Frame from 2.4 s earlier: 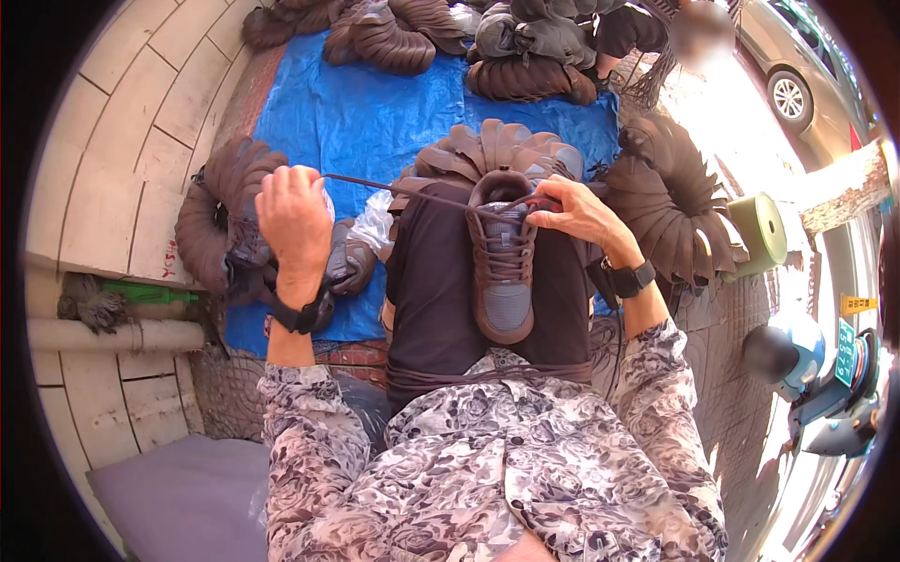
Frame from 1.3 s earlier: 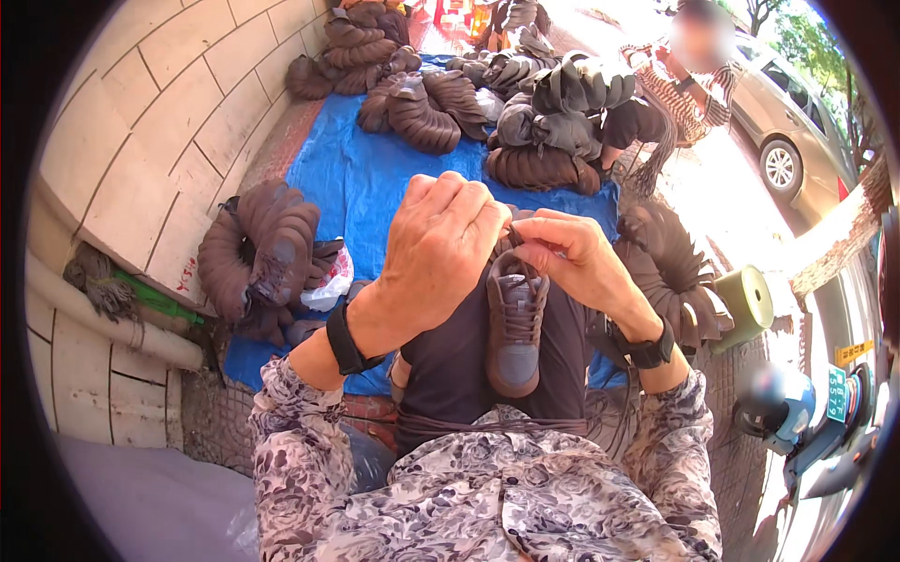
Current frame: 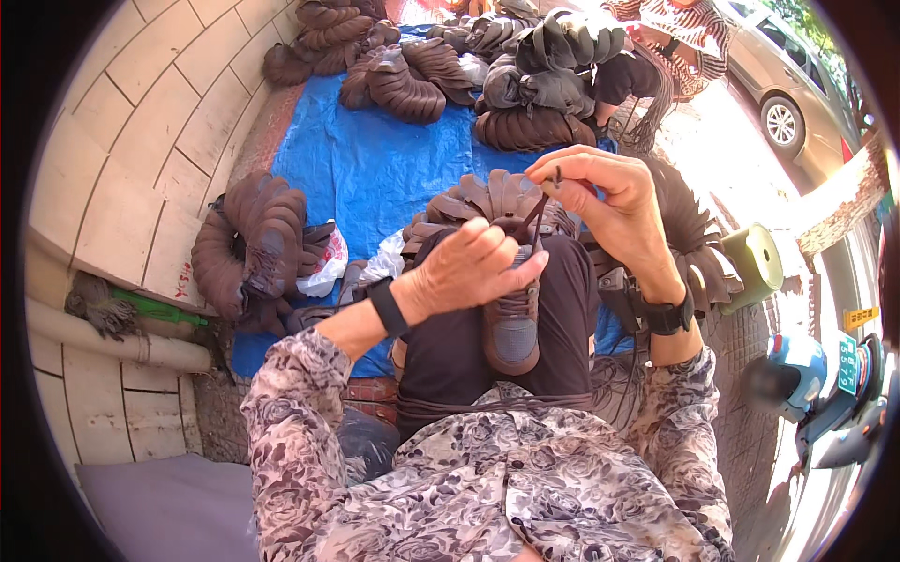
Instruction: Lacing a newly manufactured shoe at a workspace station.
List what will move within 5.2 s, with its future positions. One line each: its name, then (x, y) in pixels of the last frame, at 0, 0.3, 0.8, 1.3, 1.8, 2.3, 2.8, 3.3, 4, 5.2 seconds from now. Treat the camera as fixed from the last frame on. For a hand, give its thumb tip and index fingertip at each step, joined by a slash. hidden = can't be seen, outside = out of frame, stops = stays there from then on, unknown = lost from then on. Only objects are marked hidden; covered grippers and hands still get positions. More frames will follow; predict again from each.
brown and gray shoe upper: (512, 303) (509, 298) (506, 292) (511, 295) (509, 296) (507, 302) (509, 300) (509, 301) (509, 299) (525, 251)
dark brown shoelace: (534, 222) (541, 197) (506, 273) (515, 238) (512, 242) (503, 253) (504, 254) (508, 253) (517, 258) hidden
left hand: (511, 267)/(541, 259) (514, 237)/(521, 233) (510, 237)/(517, 241) (515, 253)/(523, 250) (511, 250)/(517, 246) (507, 246)/(511, 239) (503, 246)/(502, 242) (508, 251)/(510, 244) (526, 237)/(534, 239) (483, 168)/(484, 194)
right hand: (550, 185)/(542, 176) (567, 162)/(560, 169) (525, 319)/(513, 303) (524, 218)/(515, 223) (522, 250)/(513, 232) (511, 252)/(517, 239) (509, 249)/(506, 250) (518, 244)/(514, 242) (531, 230)/(528, 228) (491, 325)/(477, 284)

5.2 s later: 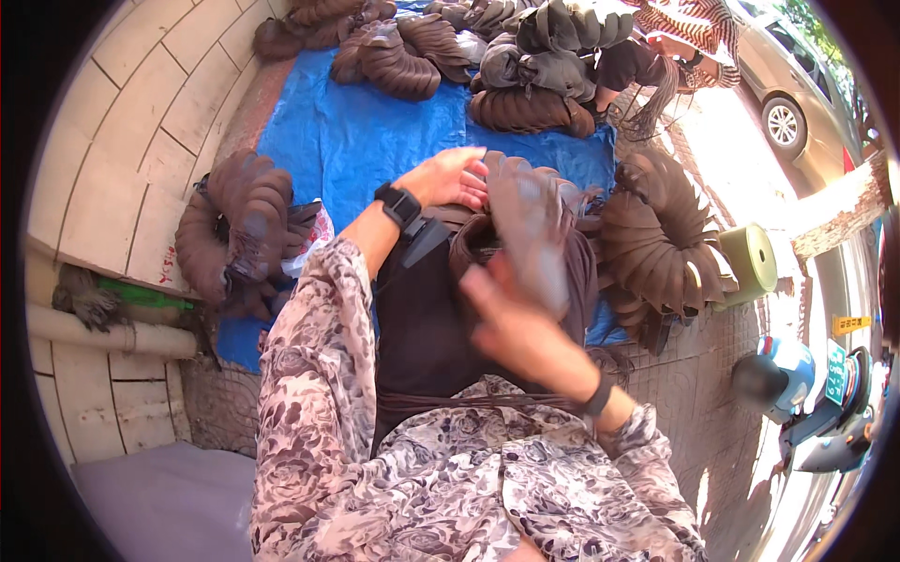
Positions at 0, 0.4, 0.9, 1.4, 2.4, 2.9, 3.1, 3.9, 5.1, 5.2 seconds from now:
brown and gray shoe upper: (526, 242) (579, 181) (563, 172) (559, 170) (540, 171) stops
left hand: (486, 151)/(485, 178) (492, 245)/(495, 212) (466, 241)/(491, 216) (465, 255)/(493, 227) (501, 225)/(486, 202) (488, 222)/(460, 195) (492, 231)/(462, 198) (508, 344)/(514, 331) (531, 367)/(522, 364) (530, 363)/(520, 367)
right hand: (487, 319)/(474, 277) (572, 214)/(571, 197) (527, 226)/(526, 221) (537, 249)/(518, 229) (536, 220)/(543, 215) (494, 245)/(525, 232) (498, 247)/(526, 237) (531, 390)/(533, 384) (515, 357)/(503, 332) (519, 359)/(508, 333)

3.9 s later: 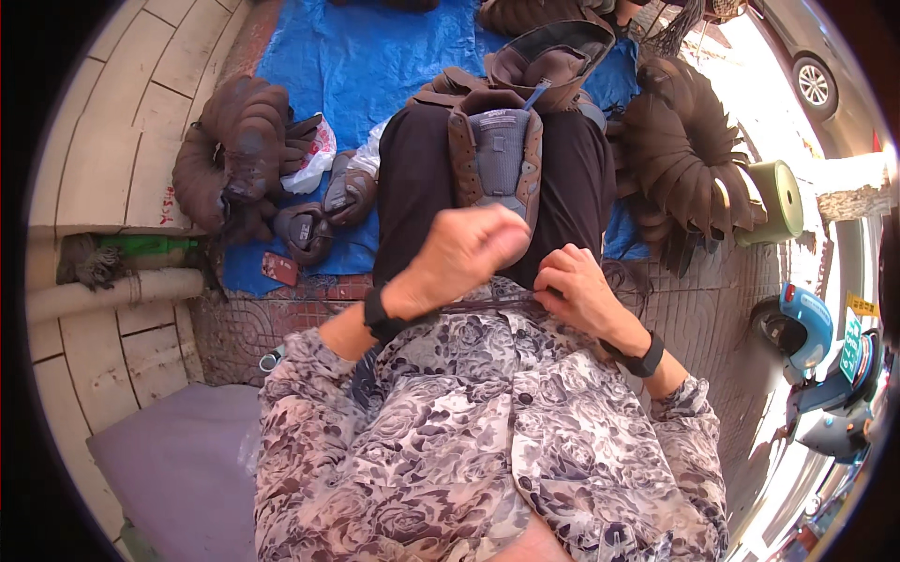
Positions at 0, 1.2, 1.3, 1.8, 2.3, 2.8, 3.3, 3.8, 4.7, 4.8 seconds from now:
dark brown shoelace: (517, 295) (510, 304) (510, 303) (511, 196) (515, 198) (512, 202) (510, 202) (506, 201) (517, 204) (516, 204)
left hand: (513, 234)/(520, 220) (540, 262)/(530, 261) (539, 258)/(528, 264) (489, 204)/(496, 191) (493, 209)/(502, 193) (494, 218)/(504, 197) (494, 221)/(501, 198) stops
right hand: (542, 295)/(543, 289) (521, 249)/(508, 221) (526, 252)/(514, 223) (531, 198)/(529, 189) (524, 205)/(530, 198) (521, 204)/(526, 201) (521, 202)/(524, 202) (511, 209)/(515, 205) (529, 212)/(533, 208) (530, 212)/(534, 208)

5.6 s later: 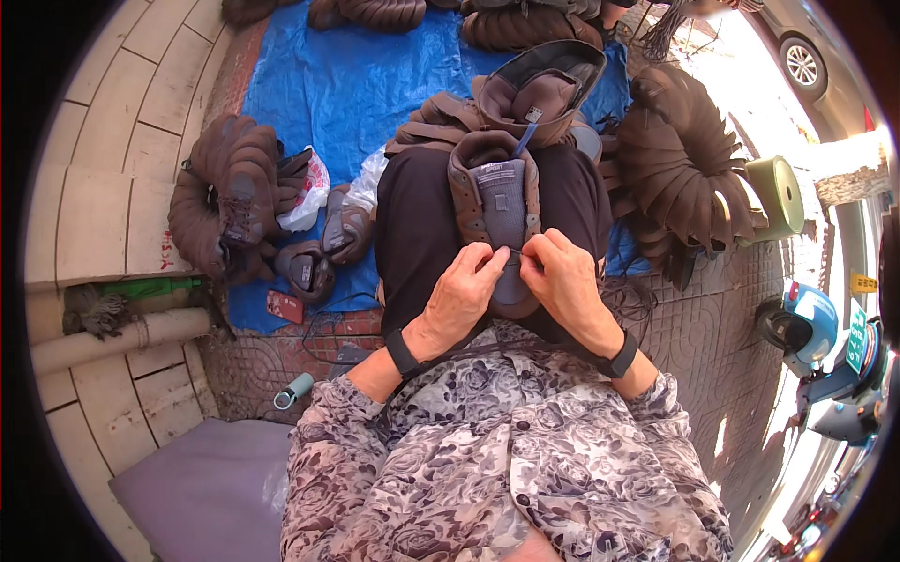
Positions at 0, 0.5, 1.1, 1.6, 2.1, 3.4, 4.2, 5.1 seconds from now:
left hand: (495, 273)/(507, 249) (492, 277)/(501, 248) (487, 278)/(494, 253) (495, 268)/(505, 246) (493, 273)/(502, 251) (497, 275)/(506, 254) (482, 235)/(485, 204) (493, 185)/(481, 167)

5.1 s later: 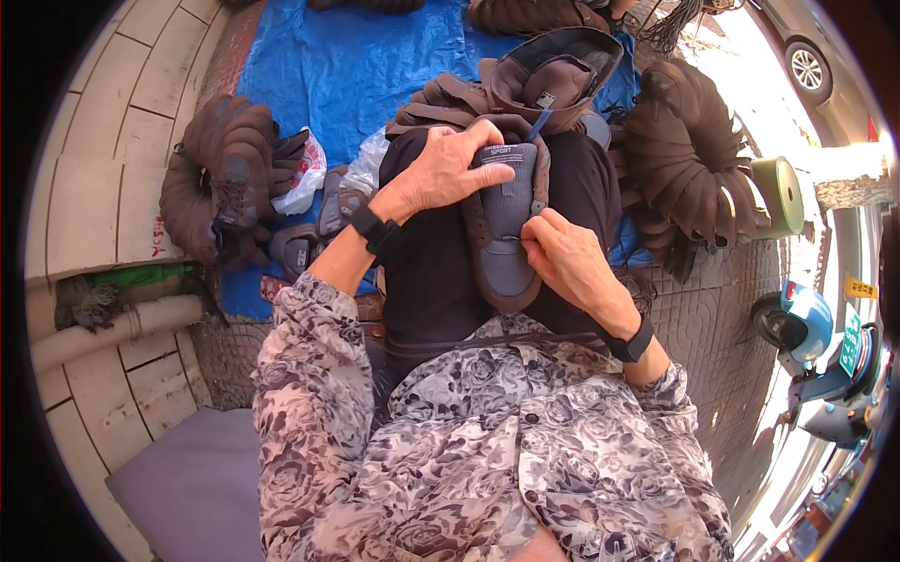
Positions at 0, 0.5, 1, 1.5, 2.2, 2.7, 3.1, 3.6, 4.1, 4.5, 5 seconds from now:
left hand: (503, 170)/(491, 151) (501, 166)/(490, 142) (500, 166)/(489, 145) (503, 166)/(491, 144) (475, 214)/(478, 203) (488, 264)/(500, 236) (484, 265)/(501, 239) unknown

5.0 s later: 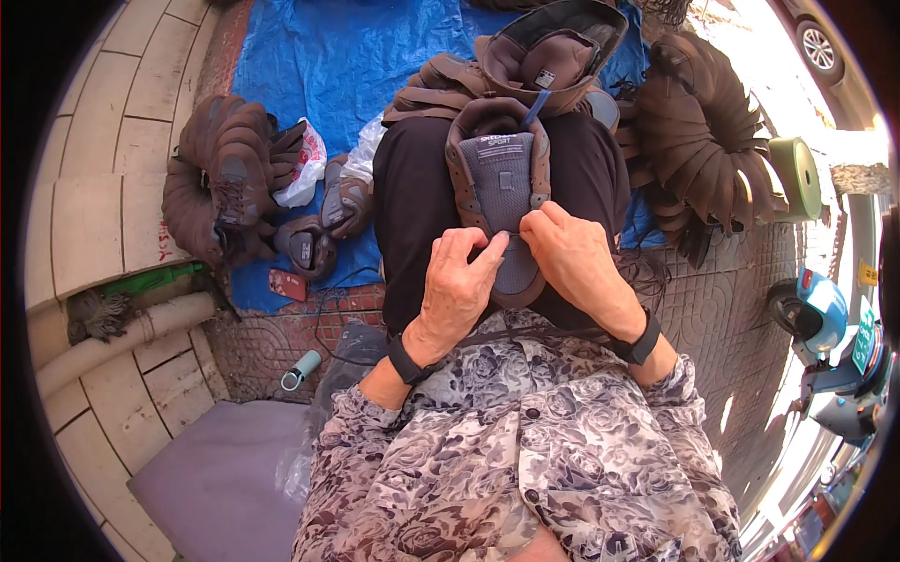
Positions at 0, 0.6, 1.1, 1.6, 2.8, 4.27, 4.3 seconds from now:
brown and gray shoe upper: (503, 198) (511, 200) (508, 196) (503, 189) (502, 175) stops
left hand: (491, 259)/(503, 234) (471, 248)/(469, 236) (477, 243)/(475, 236) (490, 234)/(486, 232) (262, 256)/(260, 259) (198, 347)/(195, 342) (199, 347)/(196, 342)
right hand: (528, 237)/(535, 233) (537, 243)/(537, 225) (523, 234)/(524, 226) (539, 241)/(545, 230) (691, 244)/(694, 255) (796, 292)/(795, 288) (794, 293)/(793, 289)

